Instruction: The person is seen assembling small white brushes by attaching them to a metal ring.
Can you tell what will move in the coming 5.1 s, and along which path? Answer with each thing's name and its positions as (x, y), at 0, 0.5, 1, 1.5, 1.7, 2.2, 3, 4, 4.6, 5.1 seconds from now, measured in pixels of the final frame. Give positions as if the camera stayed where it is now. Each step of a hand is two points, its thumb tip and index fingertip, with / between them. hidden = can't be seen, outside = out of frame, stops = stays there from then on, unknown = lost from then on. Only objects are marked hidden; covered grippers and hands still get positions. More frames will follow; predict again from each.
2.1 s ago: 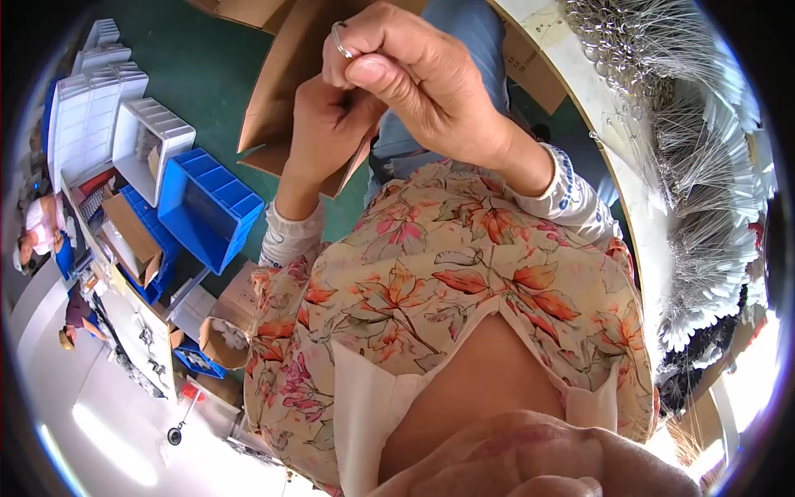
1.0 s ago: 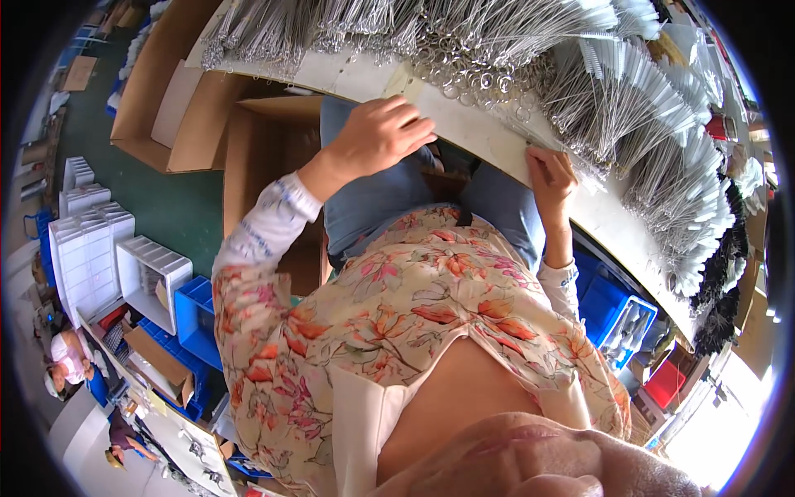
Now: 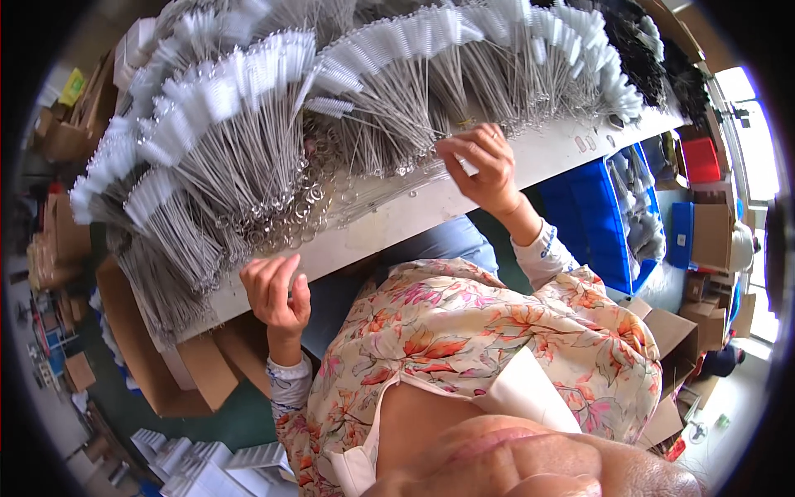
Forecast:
white brush set on a metal ring: hidden hidden (236, 208) (210, 212) (165, 210) (124, 391) (247, 337) (253, 347) (254, 354) (256, 355)
left hand: (298, 273)/(294, 256) (227, 235)/(225, 224) (249, 222)/(233, 216) (217, 238)/(212, 236) (168, 254)/(179, 237) outside/(145, 492) (298, 346)/(270, 331) (272, 360)/(277, 346) (272, 366)/(273, 351) (264, 373)/(264, 349)
right hand: (448, 150)/(444, 146) (352, 197)/(346, 193) (255, 210)/(240, 212) (230, 215)/(191, 206) (190, 160)/(159, 139) (144, 188)/(126, 175) (253, 357)/(247, 355) (263, 348)/(258, 345) (263, 353)/(259, 349) (259, 342)/(256, 339)

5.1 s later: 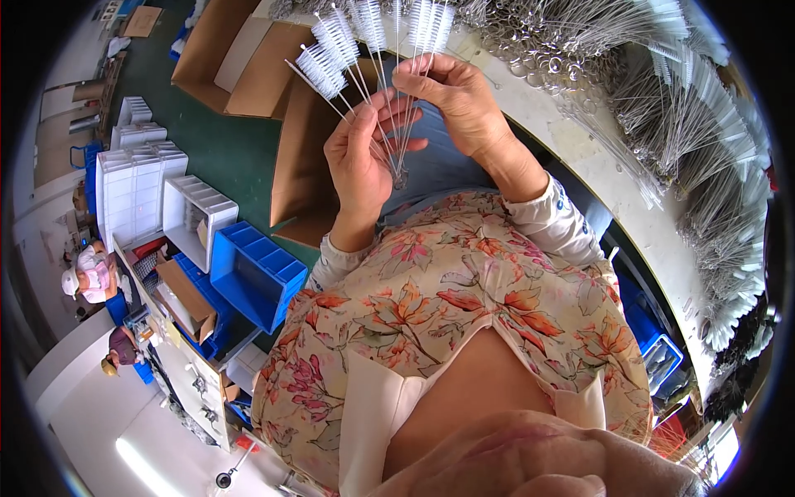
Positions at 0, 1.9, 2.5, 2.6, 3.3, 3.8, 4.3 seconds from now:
white brush set on a metal ring: (379, 84) (409, 117) (302, 76) (296, 81) (310, 149) (310, 159) (315, 132)
left hand: (362, 105)/(388, 92) (358, 149)/(361, 140) (330, 124)/(339, 109) (343, 154)/(352, 137) (282, 113)/(300, 98) (282, 189)/(299, 188) (355, 168)/(352, 158)
right hand: (403, 78)/(400, 74) (385, 81)/(381, 79) (282, 131)/(260, 153) (279, 134)/(262, 178) (350, 43)/(328, 49) (319, 171)/(318, 172) (337, 160)/(332, 145)

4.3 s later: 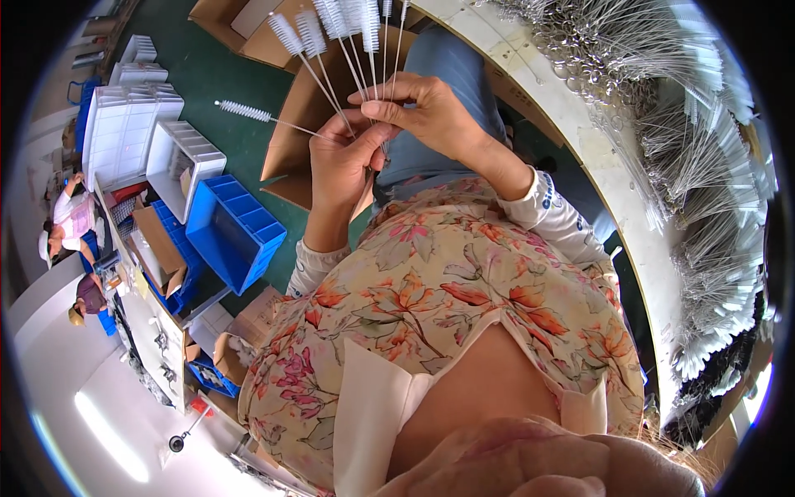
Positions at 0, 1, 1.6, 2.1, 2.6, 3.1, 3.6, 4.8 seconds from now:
white brush set on a metal ring: (350, 77) (361, 110) (400, 75) (247, 92) (289, 62) (267, 71) (295, 75) (425, 88)
left hand: (384, 124)/(382, 112) (330, 116)/(353, 106) (347, 106)/(359, 101) (200, 82)/(207, 81) (233, 64)/(241, 57) (219, 69)/(229, 66) (235, 52)/(239, 46) (388, 60)/(395, 56)
right hand: (369, 110)/(364, 95) (392, 77)/(379, 78) (363, 156)/(341, 139) (629, 140)/(631, 129) (632, 140)/(635, 139) (666, 121)/(671, 125) (726, 123)/(711, 95) (420, 79)/(416, 68)

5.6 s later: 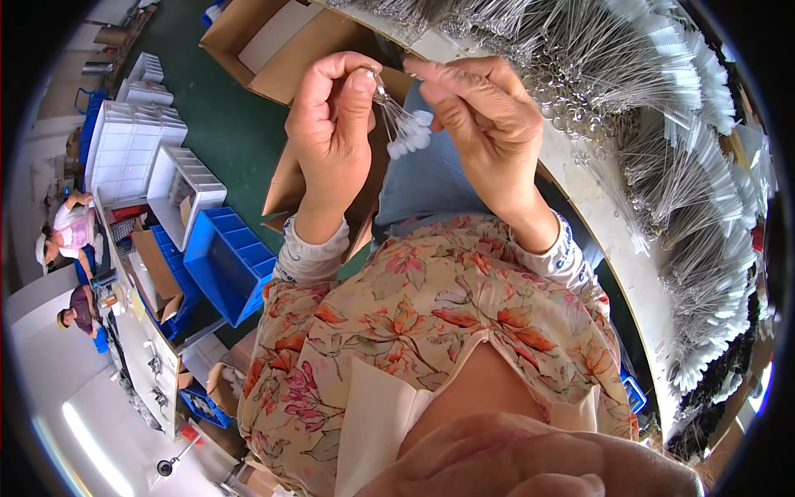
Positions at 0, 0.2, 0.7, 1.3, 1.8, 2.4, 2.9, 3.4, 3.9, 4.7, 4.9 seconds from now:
white brush set on a metal ring: (397, 117) (406, 128) (404, 130) (421, 132) (420, 112) (399, 123) (437, 140) (363, 164) (407, 173) (521, 185) (532, 179)
left hand: (363, 75)/(372, 68) (369, 75)/(374, 68) (363, 83)/(373, 73) (406, 88)/(407, 79) (400, 96)/(401, 85) (357, 90)/(375, 88) (313, 154)/(328, 161) (312, 166)/(332, 168) (347, 209)/(353, 224) (508, 175)/(505, 161) (530, 129)/(536, 118)
right hand: (431, 92)/(421, 66) (425, 97)/(416, 79) (416, 132)/(406, 112) (432, 122)/(427, 108) (424, 93)/(418, 98) (408, 105)/(408, 99) (350, 171)/(345, 161) (342, 176)/(337, 167) (355, 215)/(346, 215) (545, 148)/(527, 157) (616, 168)/(582, 170)

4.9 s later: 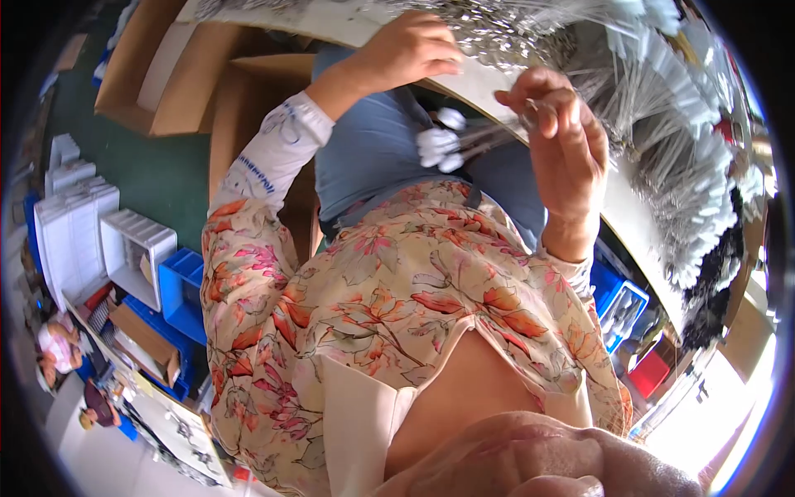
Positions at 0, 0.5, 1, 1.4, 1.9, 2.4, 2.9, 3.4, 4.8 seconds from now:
white brush set on a metal ring: (472, 139) (440, 125) (356, 145) (309, 149) (199, 174) (285, 197) (310, 232) (324, 223) (303, 277)
left hand: (453, 73)/(457, 59) (426, 84)/(423, 79) (318, 141)/(323, 134) (266, 135)/(288, 132) (239, 132)/(233, 111) (344, 181)/(341, 182) (362, 243)/(362, 246) (376, 208)/(376, 210) (365, 176)/(356, 175)
right hand: (572, 103)/(529, 113) (460, 83)/(443, 91) (358, 145)/(348, 127) (313, 152)/(309, 137) (266, 72)/(269, 88) (360, 80)/(360, 71) (366, 86)/(349, 86) (297, 145)/(276, 141) (291, 169)/(270, 151)

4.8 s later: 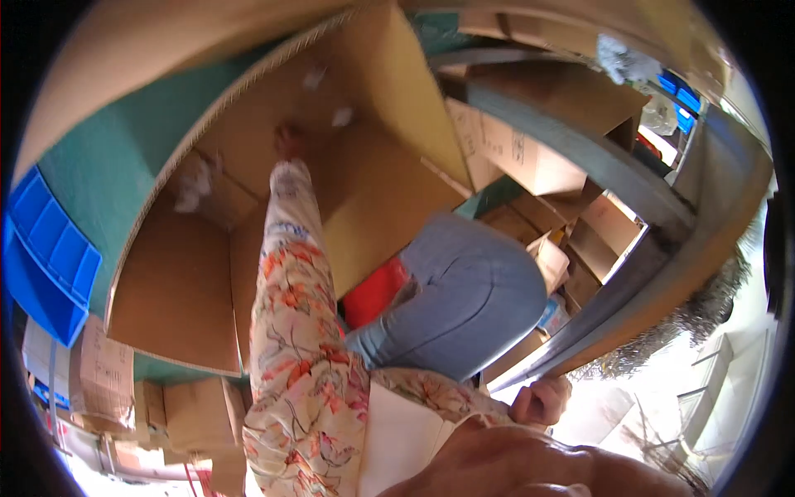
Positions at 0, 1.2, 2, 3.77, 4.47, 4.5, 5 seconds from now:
white brush set on a metal ring: (323, 118) (431, 79) (465, 91) (281, 138) hidden hidden (205, 1)
left hand: (328, 126)/(317, 115) (494, 315)/(502, 300) (515, 341)/(519, 322) (496, 337)/(502, 316) unknown
right hand: (526, 383)/(535, 385) (517, 321)/(506, 305) (528, 337)/(530, 331) (480, 367)/(499, 390) (531, 276)/(528, 276) (530, 273)/(527, 274) (534, 276)/(535, 273)

